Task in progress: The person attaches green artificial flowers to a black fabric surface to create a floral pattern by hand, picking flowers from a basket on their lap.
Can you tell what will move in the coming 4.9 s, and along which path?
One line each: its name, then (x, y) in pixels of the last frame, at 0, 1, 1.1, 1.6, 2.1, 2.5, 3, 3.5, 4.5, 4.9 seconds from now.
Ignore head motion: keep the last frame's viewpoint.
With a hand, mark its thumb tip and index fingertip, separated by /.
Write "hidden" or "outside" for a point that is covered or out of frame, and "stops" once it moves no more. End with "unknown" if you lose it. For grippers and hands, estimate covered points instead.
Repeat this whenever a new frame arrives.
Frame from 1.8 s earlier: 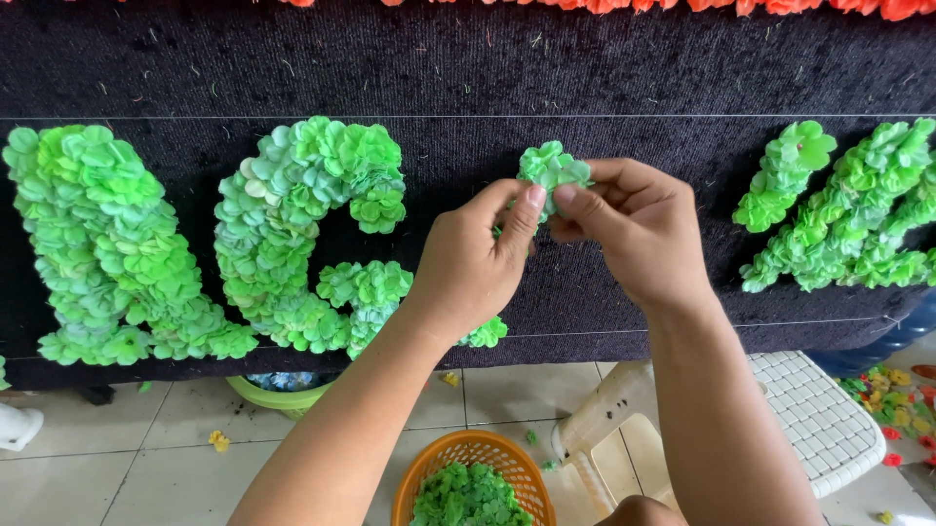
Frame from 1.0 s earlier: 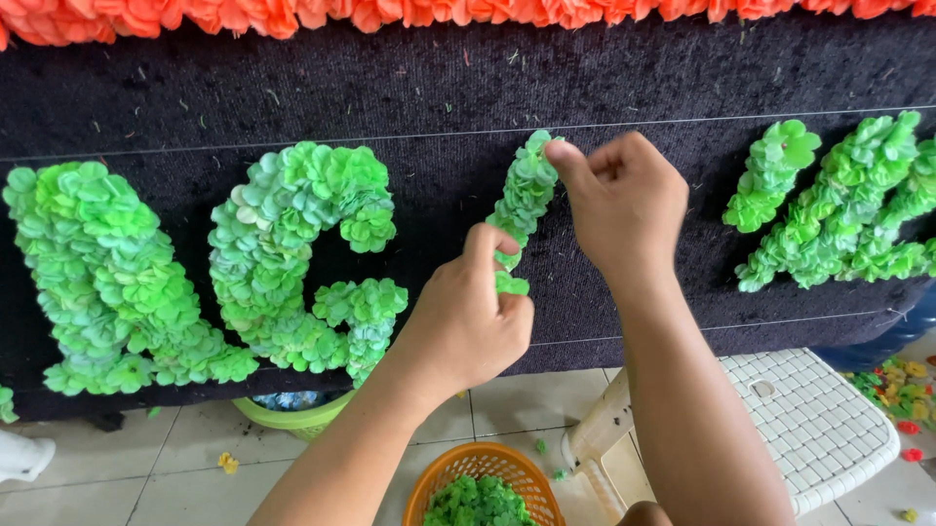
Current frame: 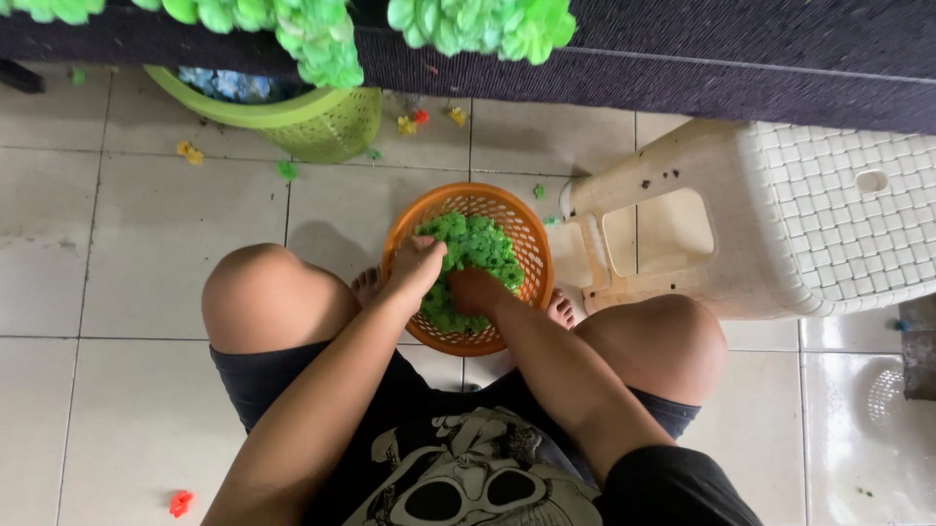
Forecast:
bunch of green artificial flowers: (489, 243) (444, 161) (441, 135) (468, 100) (486, 80) (498, 91) (517, 103) (553, 45) (520, 70) (509, 91)
pale yellow-green artificial flower: hidden (489, 181) (507, 164) (565, 73) (577, 7) (588, 12) (577, 33) stops
left hand: (447, 254)/(434, 251) (484, 168)/(475, 151) (498, 143)/(486, 129) (531, 113)/(523, 95) (521, 88)/(510, 68) (522, 93)/(515, 87) (532, 112)/(544, 98) (568, 45)/(557, 55) (568, 45)/(540, 67) (544, 78)/(521, 93)
right hand: (456, 311)/(452, 298) (494, 199)/(496, 157) (516, 159)/(521, 134) (570, 76)/(578, 73) (610, 12)/(607, 43) (600, 12)/(604, 37) (621, 27)/(618, 47) (656, 58)/(647, 61) (642, 73)/(653, 56) (617, 61)/(629, 65)

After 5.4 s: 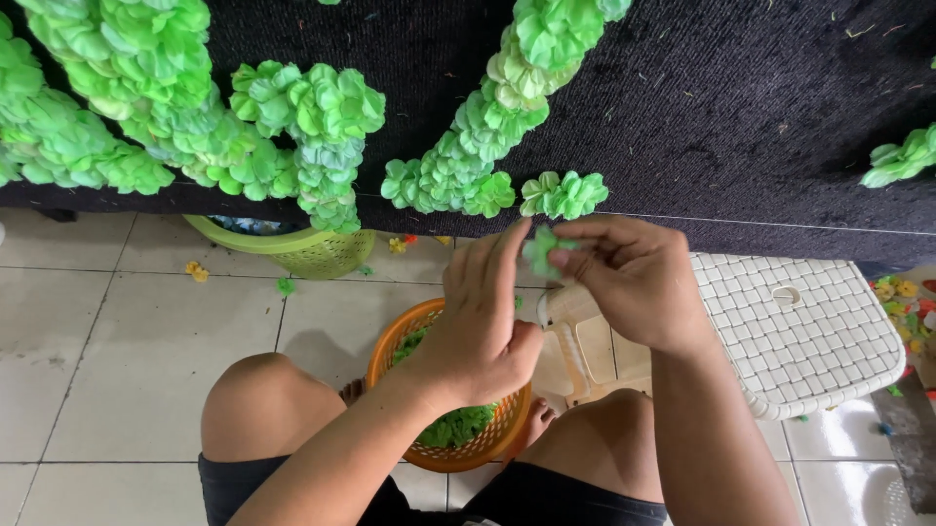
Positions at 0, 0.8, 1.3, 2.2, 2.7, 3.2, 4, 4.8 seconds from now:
bunch of green artificial flowers: (483, 291) (470, 357) (468, 337) (500, 243) (482, 250) hidden hidden (426, 283)
green artificial flower: hidden hidden hidden hidden hidden (539, 223) (633, 183) (510, 291)
left hand: (515, 331)/(531, 228) (475, 357)/(463, 359) (466, 304)/(481, 289) (513, 234)/(510, 230) (530, 248)/(524, 246) (527, 240)/(529, 215) (583, 218)/(547, 182) (444, 281)/(446, 266)
right hand: (552, 248)/(554, 232) (478, 342)/(477, 329) (488, 298)/(486, 295) (562, 177)/(573, 175) (561, 221)/(558, 202) (553, 227)/(559, 217) (630, 192)/(637, 179) (501, 289)/(498, 276)

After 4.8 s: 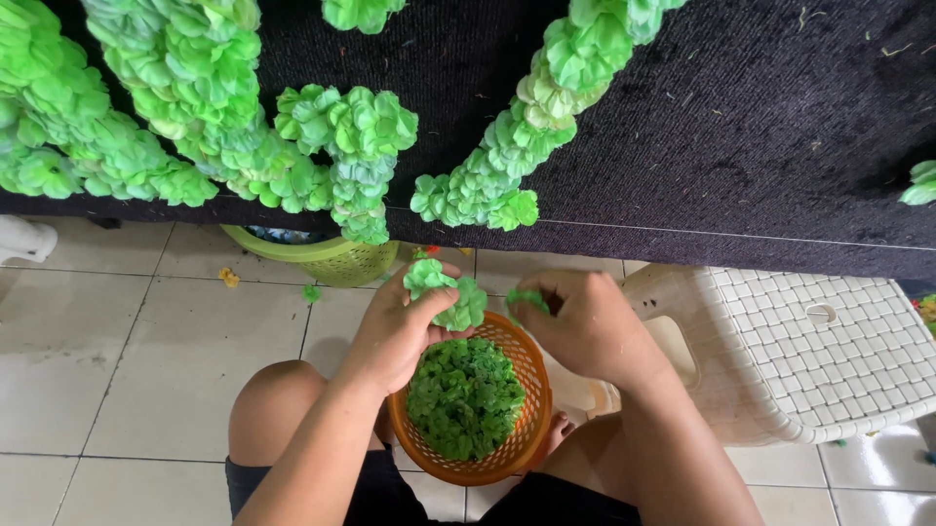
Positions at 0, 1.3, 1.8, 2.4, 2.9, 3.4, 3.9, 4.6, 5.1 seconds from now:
bunch of green artificial flowers: (445, 292) (492, 272) (518, 282) (529, 287) (510, 262) hidden hidden hidden hidden
green artificial flower: (528, 301) (575, 221) (549, 208) (549, 208) (549, 208) (549, 208) hidden hidden hidden
pale green artificial flower: hidden hidden hidden hidden hidden (535, 258) (553, 256) (599, 186) (610, 180)
left hand: (462, 290)/(465, 275) (503, 276)/(503, 287) (522, 264)/(534, 268) (536, 296)/(544, 261) (533, 267)/(533, 241) (540, 253)/(530, 227) (550, 260)/(539, 232) (575, 237)/(571, 205) (583, 198)/(564, 237)
right hand: (519, 299)/(515, 286) (582, 221)/(582, 223) (585, 224)/(581, 222) (605, 221)/(601, 225) (588, 240)/(588, 233) (586, 199)/(593, 195) (575, 244)/(571, 234) (607, 186)/(609, 179) (452, 399)/(468, 365)

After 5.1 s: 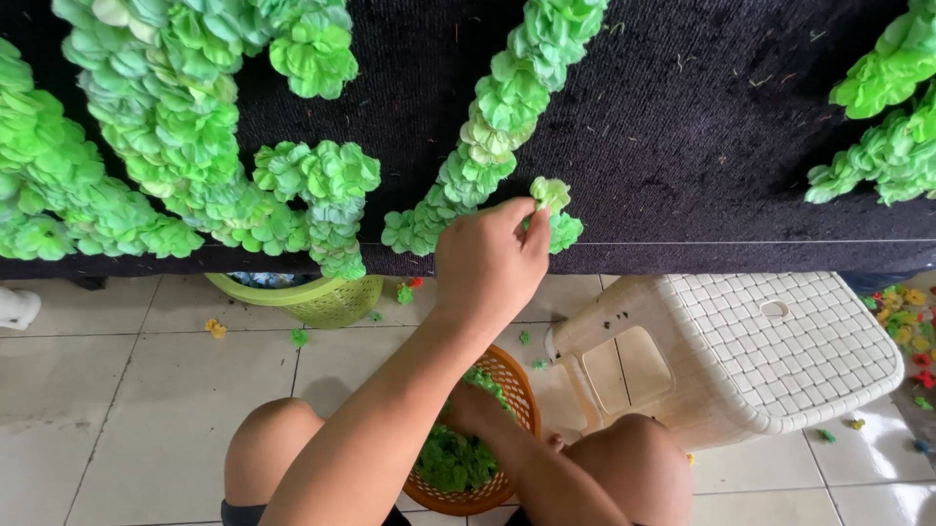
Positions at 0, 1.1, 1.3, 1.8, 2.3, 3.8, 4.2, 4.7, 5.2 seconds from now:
bunch of green artificial flowers: hidden (475, 310) (491, 273) (497, 238) (488, 237) hidden hidden (530, 252) (513, 272)
pale green artificial flower: (550, 194) (521, 191) (521, 191) (521, 191) hidden hidden hidden hidden hidden
left hand: (539, 215)/(527, 250) (482, 291)/(496, 275) (482, 283)/(508, 247) (496, 242)/(497, 211) (512, 234)/(506, 233) (519, 243)/(518, 209) (538, 266)/(532, 254) (523, 280)/(520, 220) (507, 296)/(510, 226)
right hand: (447, 425)/(460, 391) (539, 271)/(532, 256) (565, 203)/(557, 195) (511, 235)/(535, 217) (554, 165)/(570, 162) (570, 167)/(564, 156) (604, 240)/(598, 226) (570, 222)/(555, 211) (571, 231)/(566, 218)

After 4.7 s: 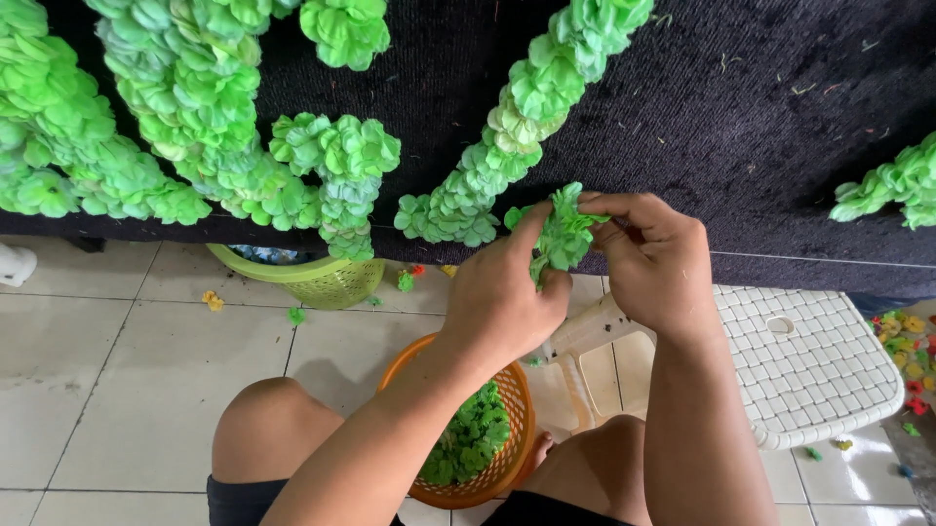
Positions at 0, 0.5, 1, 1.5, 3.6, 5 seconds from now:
bunch of green artificial flowers: (556, 245) (538, 266) (532, 267) (530, 246) hidden (524, 202)
left hand: (548, 275)/(548, 212) (531, 290)/(539, 217) (558, 276)/(530, 221) (563, 227)/(549, 224) unknown
right hand: (599, 217)/(586, 205) (602, 227)/(599, 213) (576, 249)/(576, 231) (582, 188)/(598, 172) (774, 198)/(770, 179) (654, 117)/(649, 110)

